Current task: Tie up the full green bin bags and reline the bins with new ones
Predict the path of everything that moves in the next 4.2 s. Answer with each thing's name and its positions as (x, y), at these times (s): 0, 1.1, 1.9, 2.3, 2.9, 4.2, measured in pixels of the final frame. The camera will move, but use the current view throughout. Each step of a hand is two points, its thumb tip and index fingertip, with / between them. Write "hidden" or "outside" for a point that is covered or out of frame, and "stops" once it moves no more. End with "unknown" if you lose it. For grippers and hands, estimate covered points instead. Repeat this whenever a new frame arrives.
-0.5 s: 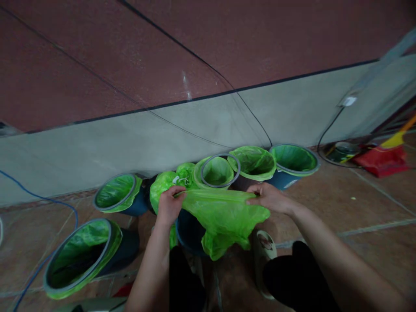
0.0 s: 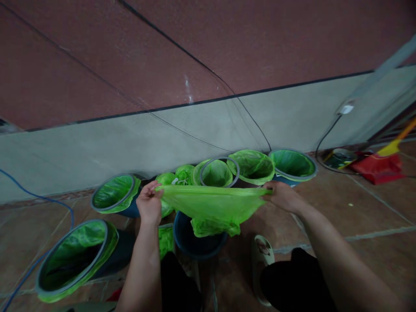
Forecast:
empty green plastic bin bag: (213, 206) (211, 194) (226, 206) (244, 196) (263, 202) (257, 200)
left hand: (164, 189)/(157, 183) (154, 190)/(148, 184) (219, 190)/(216, 175) (230, 204)/(231, 203) (202, 202)/(206, 202) (192, 199)/(199, 182)
right hand: (262, 198)/(263, 196) (272, 169)/(274, 170) (221, 188)/(218, 188) (255, 165)/(255, 168) (321, 157)/(320, 161) (322, 163)/(325, 166)

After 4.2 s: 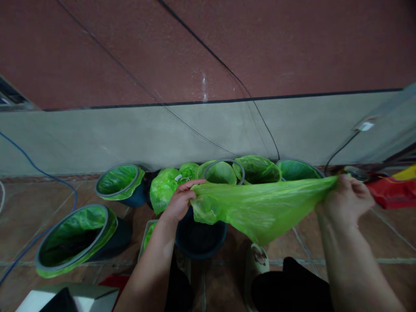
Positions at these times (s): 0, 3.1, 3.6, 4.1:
empty green plastic bin bag: (263, 208) (224, 207) (219, 199) (226, 193)
right hand: (338, 179)/(340, 182) (270, 211)/(257, 195) (275, 188)/(277, 187) unknown

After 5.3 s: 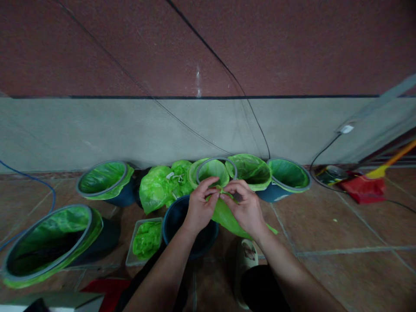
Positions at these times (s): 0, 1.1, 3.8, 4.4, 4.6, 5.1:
empty green plastic bin bag: (229, 217) (239, 206) (230, 209) (212, 246) (213, 239) (227, 222)
left hand: (219, 194)/(220, 180) (206, 195)/(210, 186) (177, 176)/(174, 167) (218, 198)/(220, 182) (213, 201)/(219, 199) (196, 207)/(197, 198)
right hand: (222, 194)/(224, 192) (260, 180)/(265, 182) (300, 179)/(309, 175) (223, 191)/(220, 194) (248, 179)/(246, 183) (304, 175)/(305, 176)

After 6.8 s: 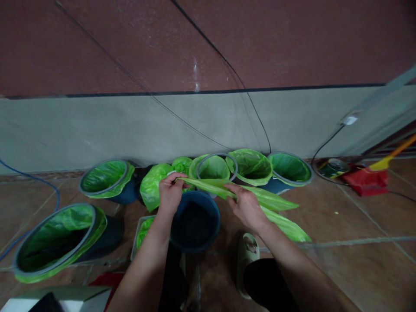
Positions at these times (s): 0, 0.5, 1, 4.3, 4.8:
empty green plastic bin bag: (257, 199) (220, 183) (277, 195) (185, 217) (186, 223)
left hand: (183, 180)/(187, 178) (148, 177)/(148, 176) (203, 177)/(219, 195) (170, 197)/(178, 197) (174, 204)/(179, 203)
right hand: (229, 197)/(221, 186) (248, 189)/(242, 184) (215, 209)/(210, 211) unknown

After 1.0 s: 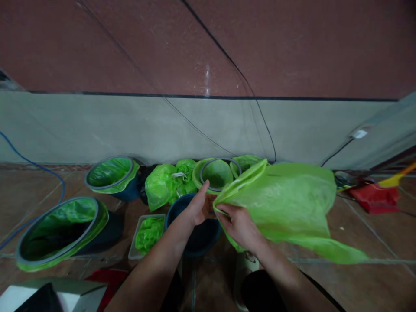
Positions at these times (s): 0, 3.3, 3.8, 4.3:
empty green plastic bin bag: (283, 204) (187, 219) stops
left hand: (208, 180)/(222, 199) (174, 197)/(181, 198) (177, 204)/(182, 204) (179, 212)/(181, 206)

